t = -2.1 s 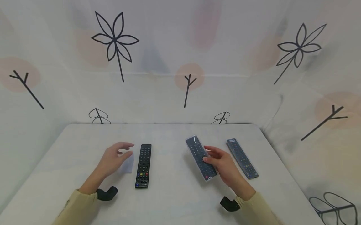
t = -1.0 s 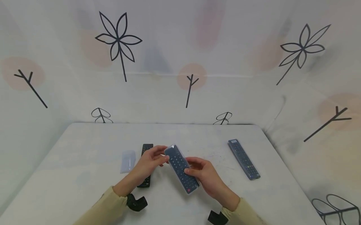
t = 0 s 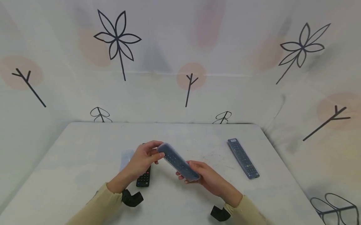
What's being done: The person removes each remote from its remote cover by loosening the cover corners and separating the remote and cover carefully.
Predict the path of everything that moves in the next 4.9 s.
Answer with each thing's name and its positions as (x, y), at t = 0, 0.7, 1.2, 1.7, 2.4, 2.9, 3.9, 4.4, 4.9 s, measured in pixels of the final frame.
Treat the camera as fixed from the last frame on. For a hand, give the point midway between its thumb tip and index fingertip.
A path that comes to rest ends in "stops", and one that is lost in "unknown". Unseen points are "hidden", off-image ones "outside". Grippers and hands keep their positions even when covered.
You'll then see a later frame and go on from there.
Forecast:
left hand: (171, 151) (169, 152) (171, 149) (171, 145) (178, 152) (179, 153) (181, 155) stops
right hand: (188, 164) (188, 168) (186, 165) (183, 167) (184, 169) (185, 160) (184, 156) stops

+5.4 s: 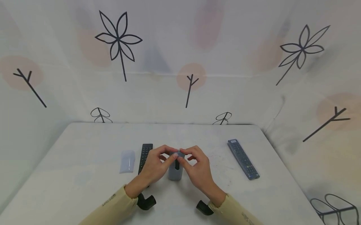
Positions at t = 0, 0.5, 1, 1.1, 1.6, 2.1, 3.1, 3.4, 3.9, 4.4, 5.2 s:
left hand: (183, 154) (183, 154) (183, 153) (183, 153) (184, 154) (183, 151) (182, 149) (180, 148) (178, 149) (179, 149) (175, 152)
right hand: (183, 156) (186, 154) (188, 152) (188, 152) (187, 152) (188, 149) (185, 154) (185, 155) (185, 156) (186, 152) (190, 153)

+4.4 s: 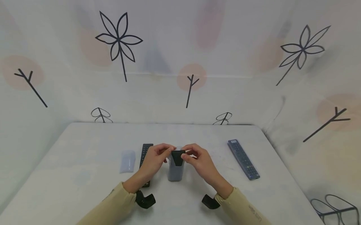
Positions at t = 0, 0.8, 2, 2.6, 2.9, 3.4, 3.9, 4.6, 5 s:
translucent remote cover: (176, 169) (177, 169) (176, 171) (176, 171) (176, 172) (176, 173) (176, 175) stops
left hand: (179, 149) (175, 153) (176, 157) (176, 157) (176, 159) (176, 163) (175, 167) (174, 171) (173, 171)
right hand: (187, 153) (190, 153) (187, 158) (188, 159) (188, 161) (188, 163) (188, 170) (189, 174) (189, 174)

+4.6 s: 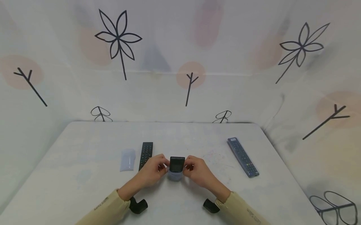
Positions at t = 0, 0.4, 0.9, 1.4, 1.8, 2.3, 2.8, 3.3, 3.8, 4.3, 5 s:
left hand: (174, 169) (173, 169) (173, 170) (173, 170) (173, 171) (173, 171) (179, 174) stops
right hand: (188, 172) (189, 172) (188, 172) (188, 172) (187, 172) (186, 172) (188, 171) (188, 168) (190, 161) (186, 159) (185, 159)

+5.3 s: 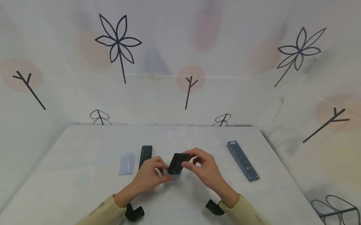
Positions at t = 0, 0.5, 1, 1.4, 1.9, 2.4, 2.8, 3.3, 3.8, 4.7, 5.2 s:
black remote control: (177, 166) (175, 162) (176, 160) (176, 158) (172, 161) (174, 162) (177, 157) (180, 156) (182, 156) (185, 157) (187, 158)
translucent remote cover: (172, 174) (166, 162) (163, 157) (162, 155) (158, 158) (157, 158) (156, 154) (159, 153) stops
left hand: (177, 176) (173, 169) (170, 166) (169, 163) (163, 154) (162, 157) (161, 153) (159, 151) (159, 150) (158, 150) (155, 150)
right hand: (187, 160) (189, 158) (191, 156) (192, 156) (188, 162) (191, 165) (195, 157) (200, 156) (200, 156) (203, 158) (205, 158)

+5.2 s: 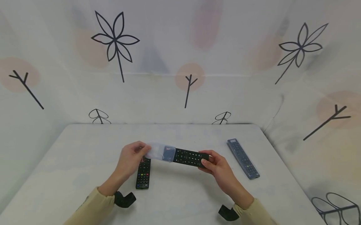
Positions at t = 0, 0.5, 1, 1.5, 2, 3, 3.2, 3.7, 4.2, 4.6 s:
black remote control: (187, 157) (194, 155) (192, 159) (192, 167) (193, 173) (186, 170) (184, 169) (177, 165) (174, 165) (173, 165)
translucent remote cover: (160, 152) (144, 150) (149, 152) (153, 162) (156, 162) (159, 168) (159, 167) (158, 165) stops
left hand: (155, 149) (143, 147) (149, 150) (155, 156) (159, 154) (165, 155) stops
right hand: (205, 157) (212, 157) (211, 159) (211, 159) (209, 160) (198, 154) (195, 152) (187, 149) (183, 149) (182, 150)

